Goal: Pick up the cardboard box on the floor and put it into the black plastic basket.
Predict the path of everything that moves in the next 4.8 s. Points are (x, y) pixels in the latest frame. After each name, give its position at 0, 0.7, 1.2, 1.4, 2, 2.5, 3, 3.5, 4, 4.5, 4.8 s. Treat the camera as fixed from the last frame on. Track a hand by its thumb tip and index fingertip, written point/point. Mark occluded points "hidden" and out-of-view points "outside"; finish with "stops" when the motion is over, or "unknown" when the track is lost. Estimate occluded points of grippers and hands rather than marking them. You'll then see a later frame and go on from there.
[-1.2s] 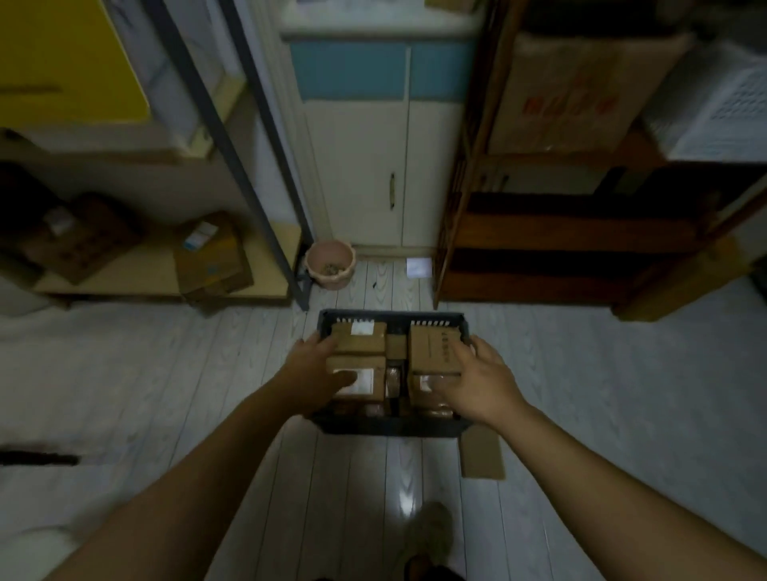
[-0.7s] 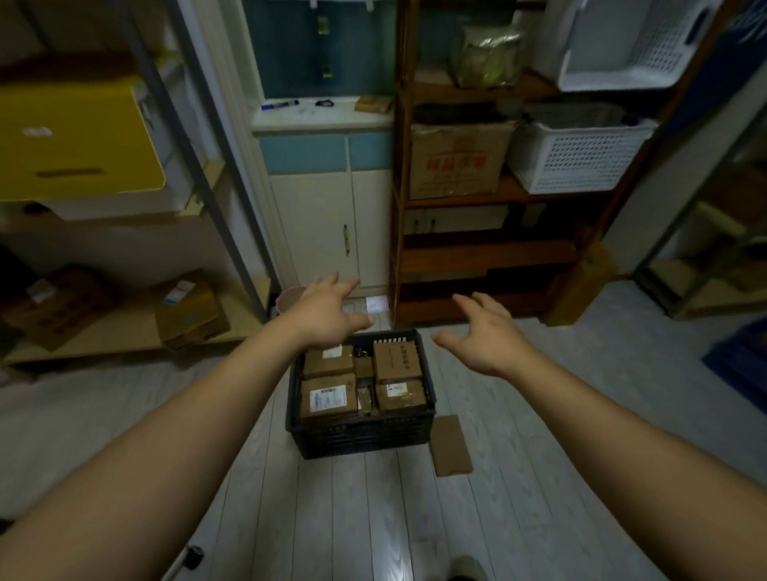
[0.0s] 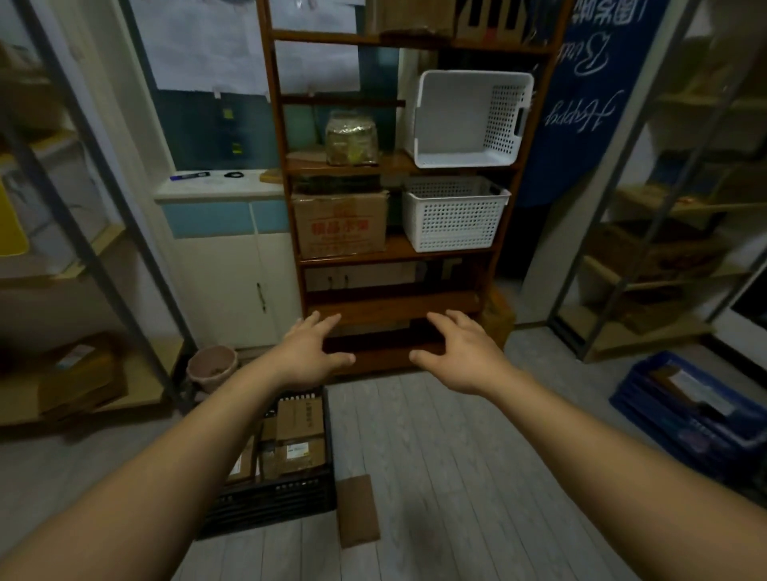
flat brown cardboard box: (357, 510) (357, 510) (357, 510) (358, 506) (371, 459) (364, 401) (357, 373) (313, 324) (285, 292) (181, 314) (187, 340)
left hand: (357, 351)/(339, 307) (350, 394)/(341, 390) (352, 493)/(338, 487) (353, 509)/(337, 506) (366, 478)/(355, 460) (356, 428)/(343, 410) (346, 398)/(334, 374) (297, 351)/(280, 318) (247, 317)/(227, 300) (118, 326)/(101, 303) (130, 348)/(121, 319)
right hand: (407, 346)/(430, 306) (391, 397)/(404, 380) (372, 479)/(379, 464) (370, 514)/(375, 501) (379, 472)/(386, 467) (374, 419)/(383, 408) (367, 392)/(378, 377) (337, 343)/(340, 318) (313, 283)/(340, 253) (217, 313)/(241, 289) (212, 344)/(234, 321)

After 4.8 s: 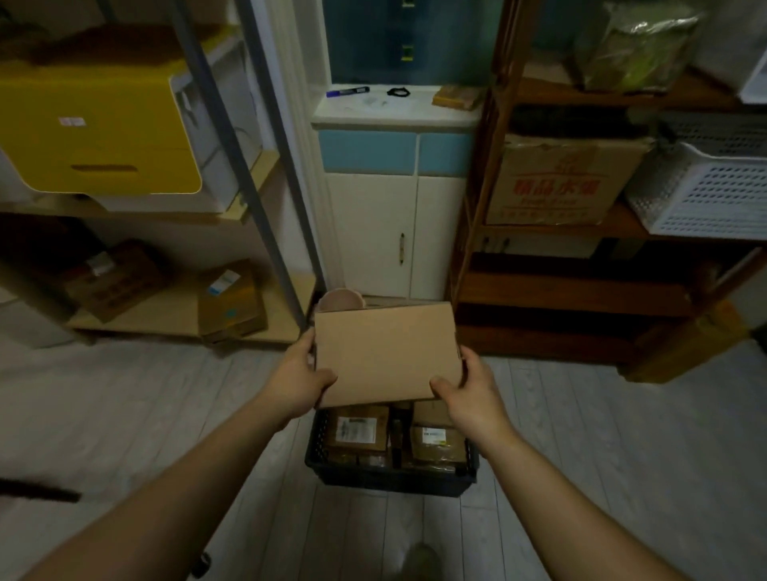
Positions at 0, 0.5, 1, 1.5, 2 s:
flat brown cardboard box: (387, 353) (365, 366) (356, 426) (358, 437) (356, 440)
left hand: (335, 368)/(318, 319) (326, 381)/(321, 342) (339, 430)/(335, 409) (346, 451)/(347, 419) (349, 451)/(352, 417)
right hand: (430, 377)/(451, 340) (393, 391)/(411, 355) (372, 445)/(388, 417) (371, 455)/(379, 420) (371, 453)/(374, 426)

